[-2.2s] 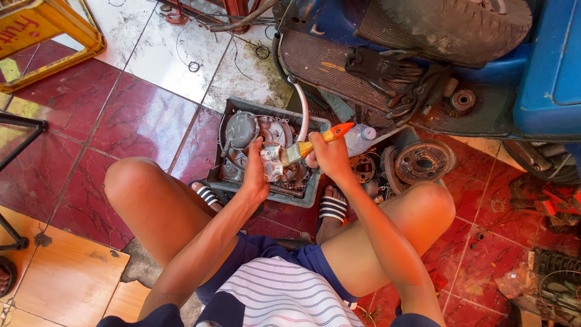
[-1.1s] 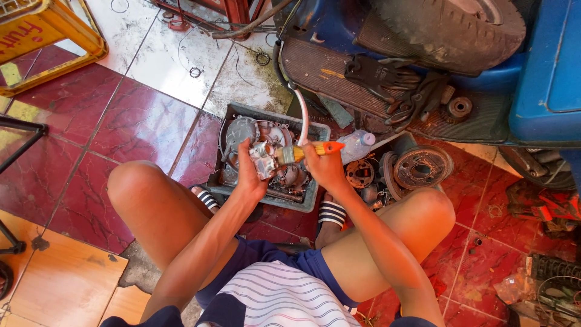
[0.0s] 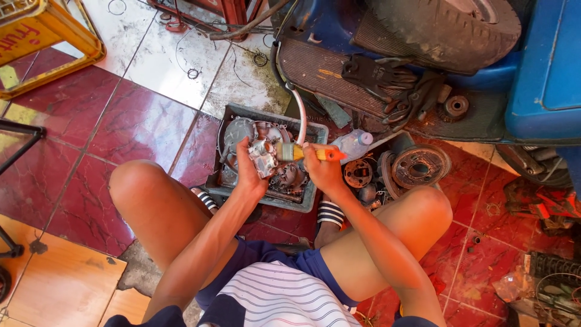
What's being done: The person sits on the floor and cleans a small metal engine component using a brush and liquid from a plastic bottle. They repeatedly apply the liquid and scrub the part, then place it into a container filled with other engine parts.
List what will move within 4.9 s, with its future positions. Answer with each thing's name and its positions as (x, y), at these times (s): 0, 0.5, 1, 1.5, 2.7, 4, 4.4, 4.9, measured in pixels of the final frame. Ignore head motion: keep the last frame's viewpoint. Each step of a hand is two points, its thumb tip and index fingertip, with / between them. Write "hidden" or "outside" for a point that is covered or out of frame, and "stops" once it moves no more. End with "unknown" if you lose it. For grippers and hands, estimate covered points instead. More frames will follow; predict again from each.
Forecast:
left hand: (246, 138)/(264, 144) (244, 135)/(263, 139) (245, 135)/(265, 138) (251, 129)/(273, 136) (255, 134)/(260, 137) stops
right hand: (306, 147)/(305, 168) (294, 154)/(295, 177) (297, 156)/(299, 175) (297, 151)/(301, 174) (310, 137)/(308, 158) (297, 142)/(297, 163) (295, 148)/(298, 164) (308, 136)/(305, 148)

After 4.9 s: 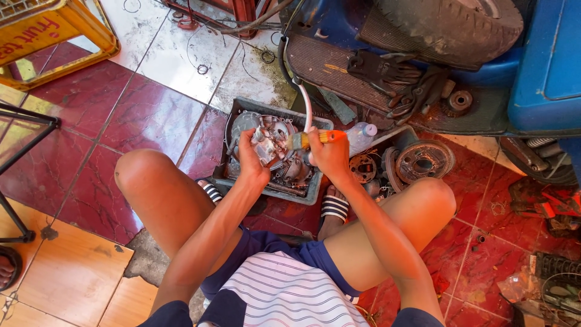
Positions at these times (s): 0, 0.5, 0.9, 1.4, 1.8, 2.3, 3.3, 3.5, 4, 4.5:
paintbrush with yellow and orange handle: (313, 139) (313, 141) (312, 147) (313, 149) (292, 165) (287, 166) stops
left hand: (254, 129)/(264, 134) (250, 129)/(262, 134) (250, 131)/(260, 133) (246, 124)/(252, 134) (249, 127)/(253, 138) (248, 127)/(254, 136) (258, 132)/(260, 139) (261, 133)/(262, 141) (260, 133)/(261, 140) (255, 132)/(256, 140)
right hand: (312, 131)/(309, 142) (311, 134)/(308, 151) (309, 140)/(311, 154) (311, 143)/(313, 148) (286, 169)/(289, 163) (278, 167)/(288, 168) (279, 168)/(290, 171) (279, 168)/(288, 171) stops

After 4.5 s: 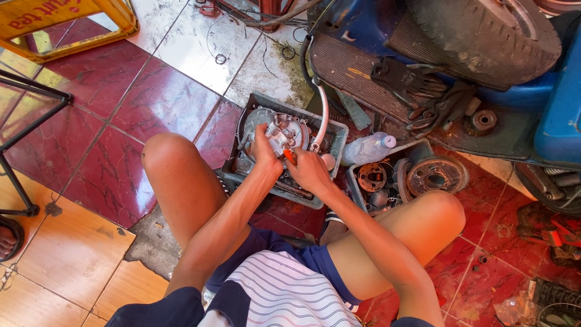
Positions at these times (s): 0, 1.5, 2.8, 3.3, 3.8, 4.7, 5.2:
small silver carburetor body: (277, 140) (278, 141) (285, 141) (288, 143) (282, 137) (288, 140) (285, 136)
paintbrush with yellow and orange handle: (295, 162) (303, 160) (309, 165) (308, 166) (311, 166) stops
left hand: (268, 123)/(268, 132) (267, 122)/(270, 130) (274, 119)/(285, 127) (279, 121)/(282, 125) (268, 118)/(278, 124) (275, 124)/(279, 124) (267, 120)/(272, 120)
right hand: (287, 162)/(295, 162) (294, 159)/(295, 167) (300, 155)/(295, 154) (299, 160)/(295, 157) (301, 151)/(301, 157) (306, 156)/(299, 157) (304, 154)/(295, 158)

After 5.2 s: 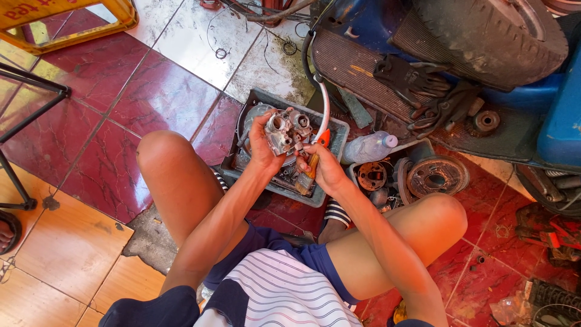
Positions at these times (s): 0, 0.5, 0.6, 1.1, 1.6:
right hand: (305, 150)/(295, 153) (297, 147)/(293, 160) (297, 148)/(293, 163) stops

